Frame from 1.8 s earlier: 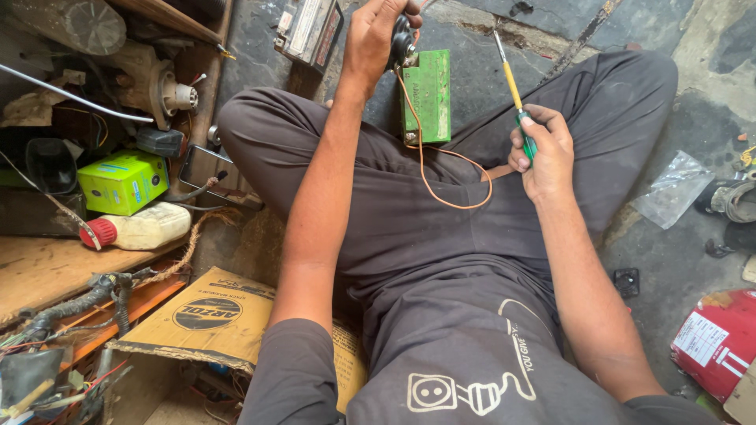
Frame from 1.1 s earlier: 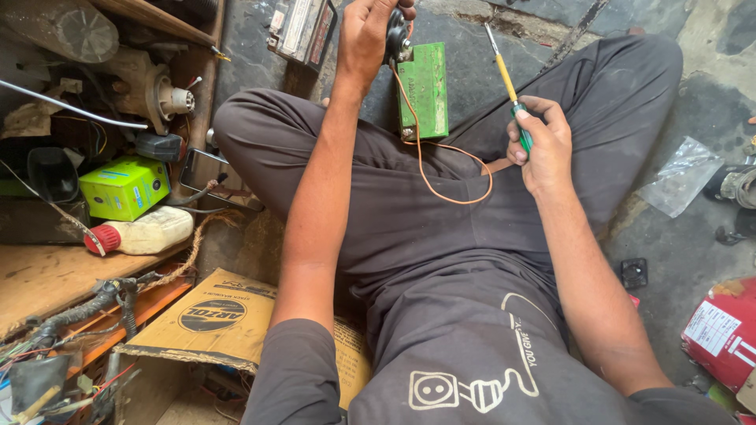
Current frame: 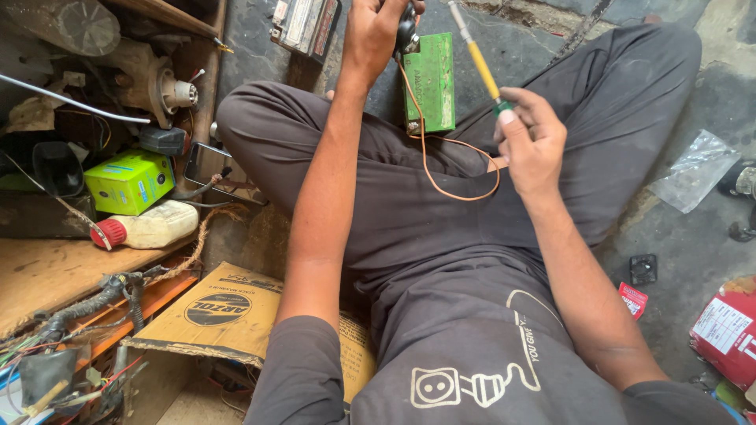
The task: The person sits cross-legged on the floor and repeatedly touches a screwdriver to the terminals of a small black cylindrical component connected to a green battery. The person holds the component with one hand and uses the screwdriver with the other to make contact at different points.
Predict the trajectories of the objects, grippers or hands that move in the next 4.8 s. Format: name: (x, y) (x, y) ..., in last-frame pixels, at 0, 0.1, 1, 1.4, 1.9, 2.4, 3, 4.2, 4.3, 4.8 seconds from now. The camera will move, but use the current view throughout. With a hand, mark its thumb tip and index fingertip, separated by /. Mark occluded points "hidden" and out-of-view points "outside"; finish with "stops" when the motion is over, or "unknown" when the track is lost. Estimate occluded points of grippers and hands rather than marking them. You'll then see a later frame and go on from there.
yellow and green screwdriver: (488, 80) (482, 87) (476, 96) (472, 98) (474, 98) (470, 96) (472, 94) (491, 101) (500, 104) (501, 100)
small black round horn: (405, 29) (404, 29) (408, 29) (408, 28) (406, 29) (395, 26) (406, 38) (410, 49) (417, 53) (421, 58)
left hand: outside/(416, 12) outside/(415, 8) outside/(413, 12) outside/(412, 6) outside/(414, 5) outside outside/(432, 2) (414, 61)/(425, 41) (420, 73)/(435, 51) (430, 74)/(438, 56)
right hand: (506, 113)/(505, 93) (500, 121)/(499, 100) (494, 125)/(493, 106) (488, 126)/(488, 107) (490, 125)/(490, 104) (485, 131)/(488, 108) (486, 129)/(490, 107) (521, 146)/(500, 117) (536, 147)/(512, 122) (546, 145)/(514, 109)

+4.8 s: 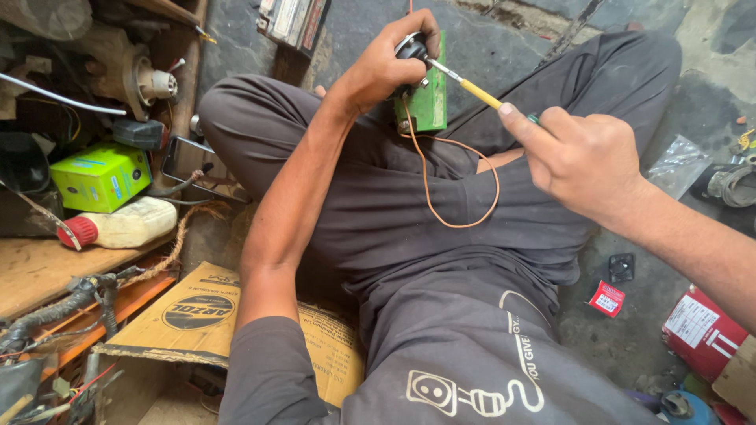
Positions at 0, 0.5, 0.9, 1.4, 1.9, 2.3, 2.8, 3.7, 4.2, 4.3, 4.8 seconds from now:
yellow and green screwdriver: (491, 102) (499, 108) (494, 110) (510, 86) (531, 85) (526, 85) (522, 84) (520, 87) stops
small black round horn: (411, 56) (416, 57) (411, 56) (389, 28) (387, 20) (387, 22) (387, 23) stops
left hand: (420, 73)/(429, 55) (424, 77)/(431, 54) (418, 76)/(425, 54) (391, 23)/(402, 6) outside outside outside outside/(401, 1) stops
right hand: (534, 147)/(503, 110) (540, 125)/(539, 98) (530, 127)/(529, 111) (539, 107)/(533, 99) (539, 106)/(544, 97) (534, 107)/(540, 97) (531, 107)/(539, 97) (528, 108)/(536, 98) stops

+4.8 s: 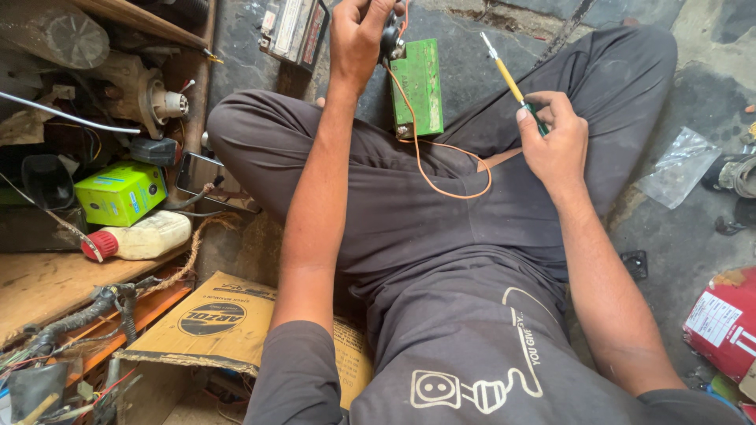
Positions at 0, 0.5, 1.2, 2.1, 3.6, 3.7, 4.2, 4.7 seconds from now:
yellow and green screwdriver: (516, 91) (525, 85) (519, 115) (534, 70) (547, 59) (552, 59) (570, 63) (561, 56)
small black round horn: (390, 37) (387, 58) (430, 96) (442, 93) (458, 80) (460, 79) (458, 84) (460, 77)
left hand: outside/(398, 11) (381, 19)/(393, 10) (428, 47)/(445, 69) (443, 79)/(464, 70) (464, 58)/(481, 60) (464, 57)/(482, 61) (465, 62)/(480, 62) (464, 55)/(477, 52)
right hand: (523, 110)/(533, 99) (526, 122)/(540, 93) (540, 139)/(539, 111) (600, 89)/(536, 75) (634, 78)/(566, 56) (617, 88)/(572, 57) (609, 64)/(614, 64) (629, 69)/(595, 65)

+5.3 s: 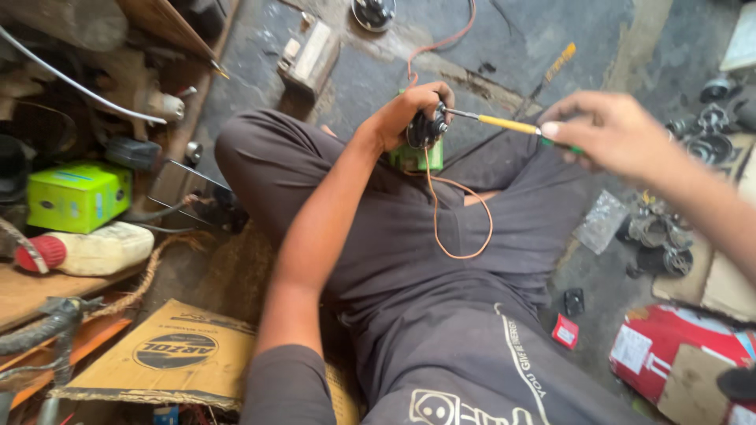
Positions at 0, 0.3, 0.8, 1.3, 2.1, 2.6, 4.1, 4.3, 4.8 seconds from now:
yellow and green screwdriver: (522, 128) (541, 162) (535, 157) stops
small black round horn: (428, 124) (374, 76) (366, 81) stops
left hand: (438, 109)/(453, 108) (366, 43)/(374, 35) (357, 42)/(368, 43) (359, 42)/(372, 48) (360, 45)/(370, 46) stops
right hand: (554, 135)/(550, 128) (555, 180)/(550, 175) (548, 180)/(543, 175) stops

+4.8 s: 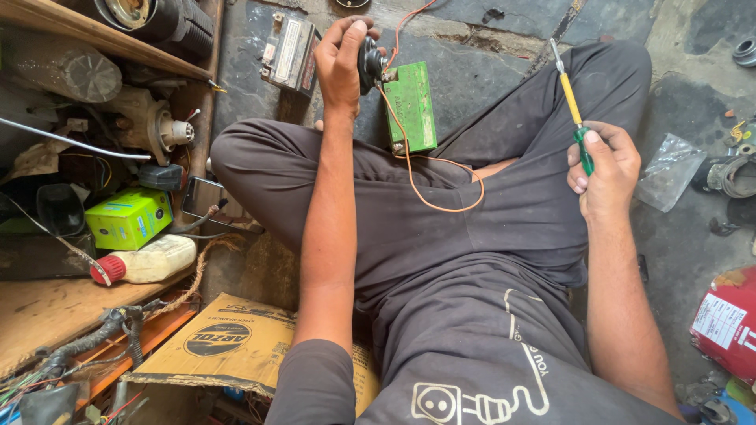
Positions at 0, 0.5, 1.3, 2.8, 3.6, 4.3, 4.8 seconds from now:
yellow and green screwdriver: (573, 107) (572, 107) (566, 117) (522, 108) (529, 113) stops
small black round horn: (370, 63) (372, 64) (377, 86) (430, 122) (434, 120) (435, 116) (437, 114)
left hand: (357, 28)/(368, 23) (362, 28)/(370, 25) (357, 53)/(382, 46) (430, 104)/(449, 101) (443, 103)/(452, 108) (442, 94)/(458, 100) (445, 96)/(455, 105)
right hand: (592, 134)/(586, 129) (591, 133)/(585, 128) (583, 147)/(579, 131) (581, 138)/(539, 114) (545, 123)/(547, 108) (588, 125)/(540, 106) (553, 124)/(546, 107)

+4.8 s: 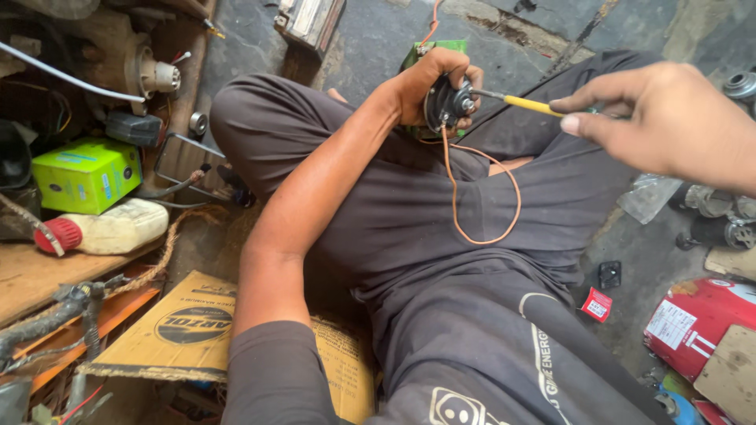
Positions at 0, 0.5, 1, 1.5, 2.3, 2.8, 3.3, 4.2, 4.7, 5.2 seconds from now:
yellow and green screwdriver: (549, 110) (546, 106) (552, 115) (553, 99) (517, 109) (514, 109) (508, 108) (514, 106) (535, 120) (534, 122)
small black round horn: (449, 102) (448, 103) (452, 104) (370, 31) (363, 37) (367, 35) (368, 40) (432, 90) (446, 86) (443, 88)
left hand: (460, 83)/(468, 95) (460, 83)/(469, 93) (463, 85)/(473, 97) (355, 17)/outside (355, 17)/outside (358, 20)/outside (361, 15)/outside (433, 53)/(447, 54) (444, 44)/(464, 54) (445, 45)/(463, 56)
right hand: (573, 127)/(566, 108) (581, 131)/(567, 111) (570, 124)/(567, 117) (553, 117)/(548, 117) (516, 133)/(520, 124) (514, 133)/(518, 125) (508, 135)/(512, 124) (540, 124)/(551, 102) (554, 136)/(564, 120) (550, 137)/(558, 120)

